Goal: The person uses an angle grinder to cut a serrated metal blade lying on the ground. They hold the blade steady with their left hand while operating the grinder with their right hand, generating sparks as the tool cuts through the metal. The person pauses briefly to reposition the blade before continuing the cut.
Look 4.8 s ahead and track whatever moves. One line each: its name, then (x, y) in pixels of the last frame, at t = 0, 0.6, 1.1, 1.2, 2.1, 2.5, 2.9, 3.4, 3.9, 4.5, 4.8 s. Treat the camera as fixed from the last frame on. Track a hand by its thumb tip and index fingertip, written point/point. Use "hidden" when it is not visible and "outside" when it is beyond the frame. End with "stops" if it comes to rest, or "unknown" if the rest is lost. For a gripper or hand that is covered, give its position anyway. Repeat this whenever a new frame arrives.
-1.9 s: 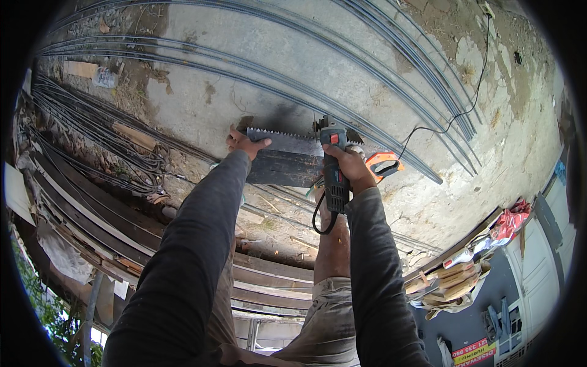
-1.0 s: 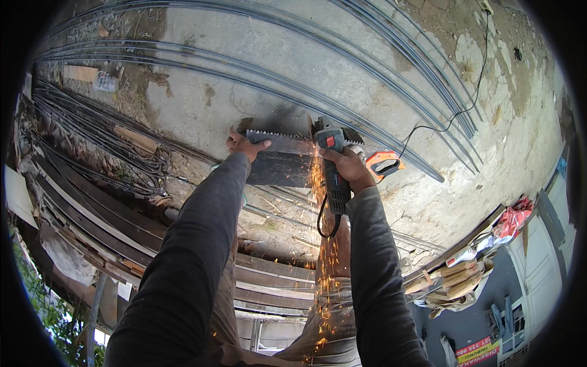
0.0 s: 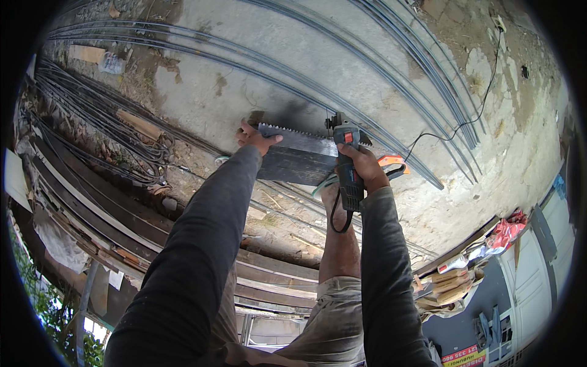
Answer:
dark teal corded angle grinder: (349, 161) (364, 139) (356, 140) (355, 140) (353, 138) (354, 133) (354, 154) (352, 139) stops
right hand: (342, 144)/(341, 150) (362, 144)/(370, 131) (356, 143)/(363, 132) (357, 142)/(364, 131) (354, 139)/(362, 126) (352, 138)/(362, 124) (344, 150)/(361, 137) (352, 143)/(361, 130) (352, 138)/(362, 125) (350, 138)/(358, 123) (350, 138)/(358, 122)

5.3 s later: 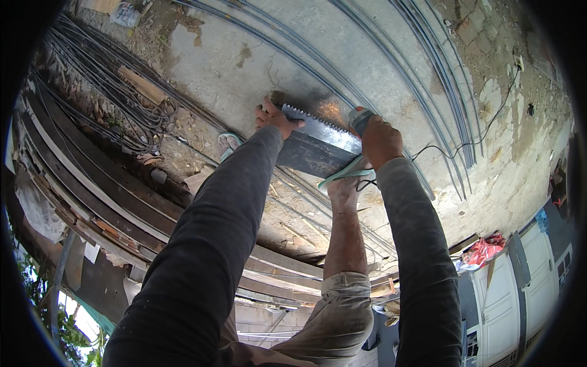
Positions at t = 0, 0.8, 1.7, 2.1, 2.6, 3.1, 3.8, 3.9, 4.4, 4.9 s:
dark teal corded angle grinder: (371, 135) (371, 138) (378, 139) (371, 138) (369, 135) (369, 135) (380, 129) (384, 131) (367, 166) (366, 168)
right hand: (371, 136)/(383, 122) (372, 140)/(384, 127) (376, 140)/(389, 125) (370, 139)/(381, 123) (369, 135)/(380, 120) (369, 137)/(378, 119) (374, 133)/(389, 120) (374, 134)/(395, 125) (364, 148)/(360, 154) (364, 150)/(357, 153)

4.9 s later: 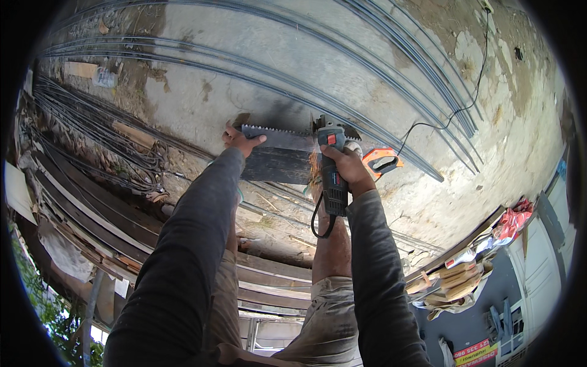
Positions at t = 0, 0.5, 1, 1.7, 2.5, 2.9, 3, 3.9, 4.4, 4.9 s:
dark teal corded angle grinder: (334, 165) (333, 167) (332, 159) (336, 160) (333, 160) (330, 154) (331, 144) (337, 132) (334, 132) (345, 150)
right hand: (325, 147)/(324, 152) (324, 149)/(321, 152) (326, 140)/(325, 147) (327, 141)/(328, 150) (325, 143)/(325, 149) (321, 134)/(323, 140) (321, 125)/(324, 132) (339, 135)/(344, 121) (336, 134)/(342, 117) (332, 136)/(342, 134)

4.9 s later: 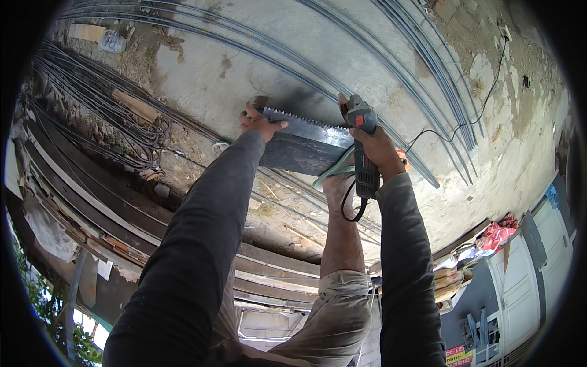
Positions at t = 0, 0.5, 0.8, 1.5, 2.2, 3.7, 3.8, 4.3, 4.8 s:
dark teal corded angle grinder: (364, 146) (353, 157) (352, 156) (371, 128) (358, 128) (367, 155) (366, 155) (370, 140) (365, 150)
right hand: (354, 131)/(362, 130) (346, 140)/(343, 144) (346, 139)/(343, 144) (363, 133)/(377, 122) (359, 130)/(366, 116) (358, 140)/(375, 138) (357, 141)/(375, 138) (368, 143)/(376, 134) (357, 136)/(361, 139)

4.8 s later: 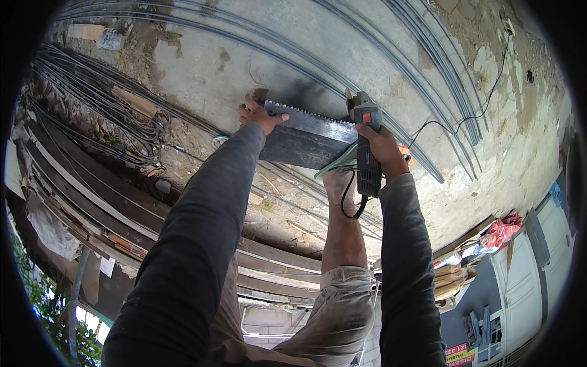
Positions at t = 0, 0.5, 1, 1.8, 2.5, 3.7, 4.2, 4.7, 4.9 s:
dark teal corded angle grinder: (369, 143) (362, 154) (360, 154) (361, 154) (380, 130) (370, 128) stops
right hand: (360, 129)/(365, 131) (360, 133)/(354, 144) (354, 136)/(351, 141) (356, 136)/(354, 140) (378, 136)/(387, 123) (369, 133)/(378, 122) stops

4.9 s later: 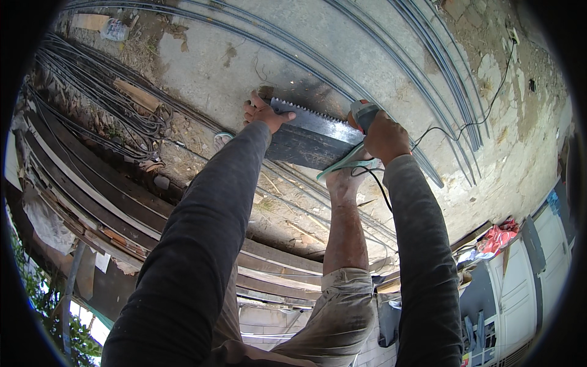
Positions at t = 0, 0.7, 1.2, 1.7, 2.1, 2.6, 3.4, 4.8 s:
dark teal corded angle grinder: (376, 129) (371, 128) (368, 126) (365, 126) (375, 120) (381, 138) (368, 157) (397, 169)
right hand: (374, 134)/(384, 123) (371, 131)/(382, 118) (368, 128)/(379, 114) (365, 128)/(377, 114) (372, 122)/(384, 110) (371, 129)/(383, 123) (362, 137)/(357, 144) (397, 143)/(392, 147)

